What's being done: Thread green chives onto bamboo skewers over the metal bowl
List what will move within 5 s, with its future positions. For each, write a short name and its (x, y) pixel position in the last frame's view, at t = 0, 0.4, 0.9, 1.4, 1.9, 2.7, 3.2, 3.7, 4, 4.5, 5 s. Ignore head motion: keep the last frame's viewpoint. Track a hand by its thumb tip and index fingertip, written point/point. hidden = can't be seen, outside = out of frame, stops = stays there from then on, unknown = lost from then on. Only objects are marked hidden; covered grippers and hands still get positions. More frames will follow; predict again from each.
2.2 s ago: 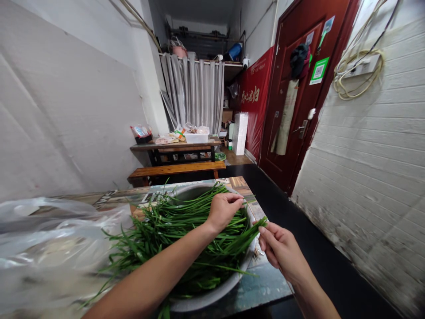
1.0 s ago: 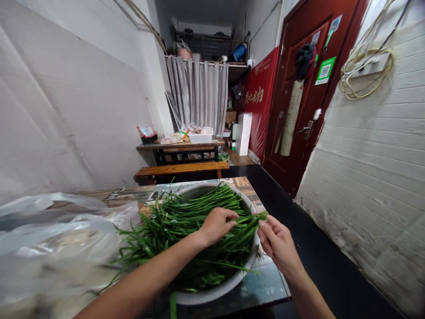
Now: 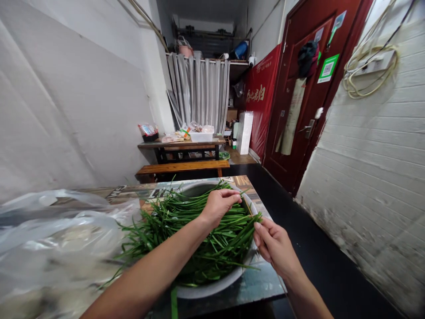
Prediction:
bamboo skewer: (249, 209) (249, 209) (249, 209) (251, 210) (251, 210) (252, 211) (253, 212) (274, 217) (263, 211) (256, 209) (256, 210)
bunch of green chives: (242, 229) (241, 228) (242, 229) (243, 230) (243, 230) (244, 231) (245, 234) (257, 238) (249, 234) stops
left hand: (242, 196)/(242, 195) (244, 196)/(243, 195) (243, 196)/(244, 195) (245, 196)/(245, 195) (246, 197)/(247, 197) (245, 197)/(247, 196) (251, 217)/(256, 216) (241, 219)/(244, 220) (243, 200)/(245, 203) (249, 196)/(248, 200) (247, 197)/(248, 200)
right hand: (256, 223)/(258, 238) (255, 223)/(257, 237) (255, 223)/(258, 239) (257, 224)/(259, 239) (257, 223)/(259, 239) (258, 225)/(259, 240) (258, 222)/(253, 221) (279, 233)/(274, 234) (266, 221)/(266, 230) (262, 218)/(265, 230) (261, 219)/(261, 226)

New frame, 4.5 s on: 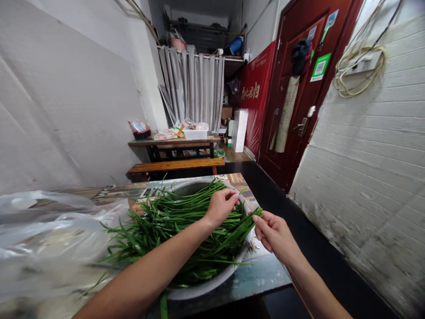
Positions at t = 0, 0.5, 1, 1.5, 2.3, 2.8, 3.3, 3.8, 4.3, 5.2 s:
bamboo skewer: (248, 207) (248, 208) (249, 209) (249, 210) (250, 210) (252, 219) (259, 220) (250, 211) (248, 208) (247, 209)
bunch of green chives: (241, 229) (240, 230) (240, 230) (240, 230) (241, 232) (242, 239) (246, 236) (241, 231) (241, 227) (239, 228)
left hand: (241, 194)/(241, 198) (239, 195)/(241, 198) (240, 196)/(241, 198) (239, 196)/(242, 201) (242, 200)/(246, 199) (238, 230)/(244, 230) (234, 218)/(235, 218) (236, 199)/(237, 200) (242, 198)/(243, 198) (242, 198)/(242, 197)
right hand: (254, 216)/(257, 228) (253, 217)/(253, 224) (253, 219)/(256, 230) (253, 219)/(254, 228) (253, 219)/(251, 224) (256, 227)/(252, 229) (263, 231)/(265, 243) (255, 220)/(255, 227) (252, 216)/(253, 225) (252, 218)/(252, 226)

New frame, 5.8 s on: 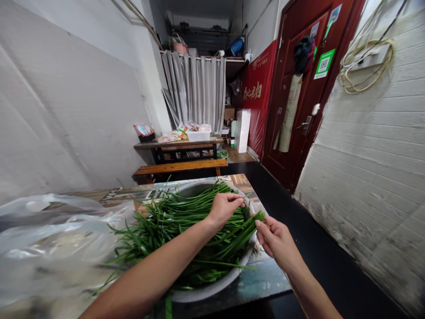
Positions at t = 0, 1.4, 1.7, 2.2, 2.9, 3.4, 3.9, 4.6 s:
bamboo skewer: (251, 211) (254, 217) (257, 220) (255, 217) (246, 206) stops
bunch of green chives: (243, 230) (244, 239) (247, 235) (246, 234) (240, 224) (240, 227) stops
left hand: (244, 200)/(246, 199) (240, 219)/(244, 223) (233, 212)/(235, 211) (235, 202)/(236, 200) (239, 199)/(237, 197) stops
right hand: (256, 221)/(256, 227) (257, 228)/(255, 229) (262, 227)/(265, 237) (260, 225)/(260, 231) (250, 215)/(252, 221) (249, 216)/(249, 221) (249, 217)/(245, 216) (249, 217)/(246, 218)

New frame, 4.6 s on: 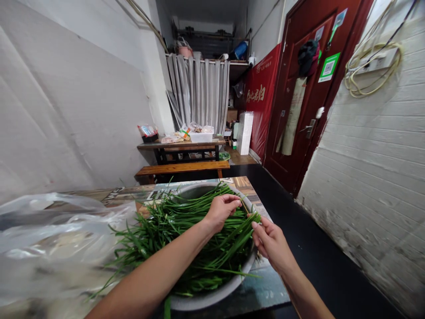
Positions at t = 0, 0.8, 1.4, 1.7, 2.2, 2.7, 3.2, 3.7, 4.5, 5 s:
bamboo skewer: (247, 211) (248, 211) (250, 212) (254, 213) (262, 182) (287, 234) (276, 231) (289, 278) (285, 276) (284, 275)
bunch of green chives: (240, 232) (241, 232) (242, 232) (244, 235) (252, 208) (255, 260) (253, 249) (243, 232) stops
left hand: (243, 201)/(241, 200) (244, 202)/(242, 200) (247, 208)/(246, 207) (252, 219)/(254, 219) (248, 224)/(254, 213) unknown
right hand: (252, 222)/(249, 223) (253, 222)/(250, 223) (254, 220)/(250, 219) (256, 223)/(252, 221) (273, 198)/(269, 198) (288, 251)/(286, 257) (278, 241)/(276, 248) (255, 217)/(255, 224) stops

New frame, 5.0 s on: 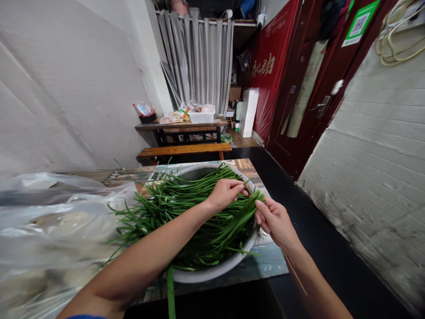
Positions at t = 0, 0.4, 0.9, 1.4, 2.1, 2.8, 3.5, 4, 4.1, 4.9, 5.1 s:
bamboo skewer: (286, 256) (294, 261) (290, 257) (300, 272) (298, 271) (269, 212) (268, 211) (260, 200) (259, 198) (257, 195) (257, 195)
bunch of green chives: (243, 214) (248, 219) (253, 228) (252, 221) (250, 219) (251, 228) (253, 229) (248, 219) (248, 218) stops
left hand: (247, 187)/(250, 190) (247, 204)/(255, 200) (250, 203)/(250, 202) (253, 189)/(255, 188) (252, 187)/(256, 191) (228, 196)/(223, 197) (239, 203)/(237, 202) (239, 189)/(239, 188) (239, 187)/(240, 186) (247, 187)/(248, 185) (250, 187)/(250, 187)
right hand: (257, 201)/(256, 207) (267, 209)/(261, 203) (276, 221)/(271, 221) (270, 211)/(265, 212) (268, 208)/(263, 207) (274, 221)/(267, 214) (273, 222)/(269, 223) (267, 208)/(260, 205) (266, 207)/(258, 203) stops

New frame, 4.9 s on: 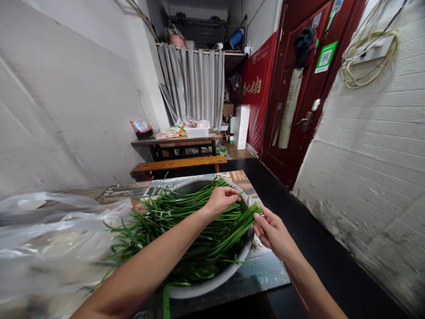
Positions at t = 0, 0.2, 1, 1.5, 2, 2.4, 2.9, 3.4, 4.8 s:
bamboo skewer: (248, 205) (249, 205) (250, 206) (258, 217) (255, 211) (254, 212) (259, 221) (258, 219) (246, 206)
bunch of green chives: (240, 224) (241, 224) (241, 227) (245, 231) (245, 229) (244, 229) (245, 238) (245, 236) (241, 227)
left hand: (240, 197)/(241, 196) (242, 198)/(243, 197) (248, 210)/(251, 210) (232, 209)/(233, 210) (246, 204)/(249, 201) (247, 207)/(249, 204) (231, 212)/(233, 212) (236, 213)/(236, 216) (236, 197)/(239, 195)
right hand: (255, 214)/(250, 213) (255, 214)/(250, 211) (257, 214)/(251, 209) (262, 224)/(260, 225) (259, 219)/(256, 218) (260, 218)/(254, 215) (263, 234)/(258, 227) (262, 232)/(259, 231) (253, 219)/(251, 219)

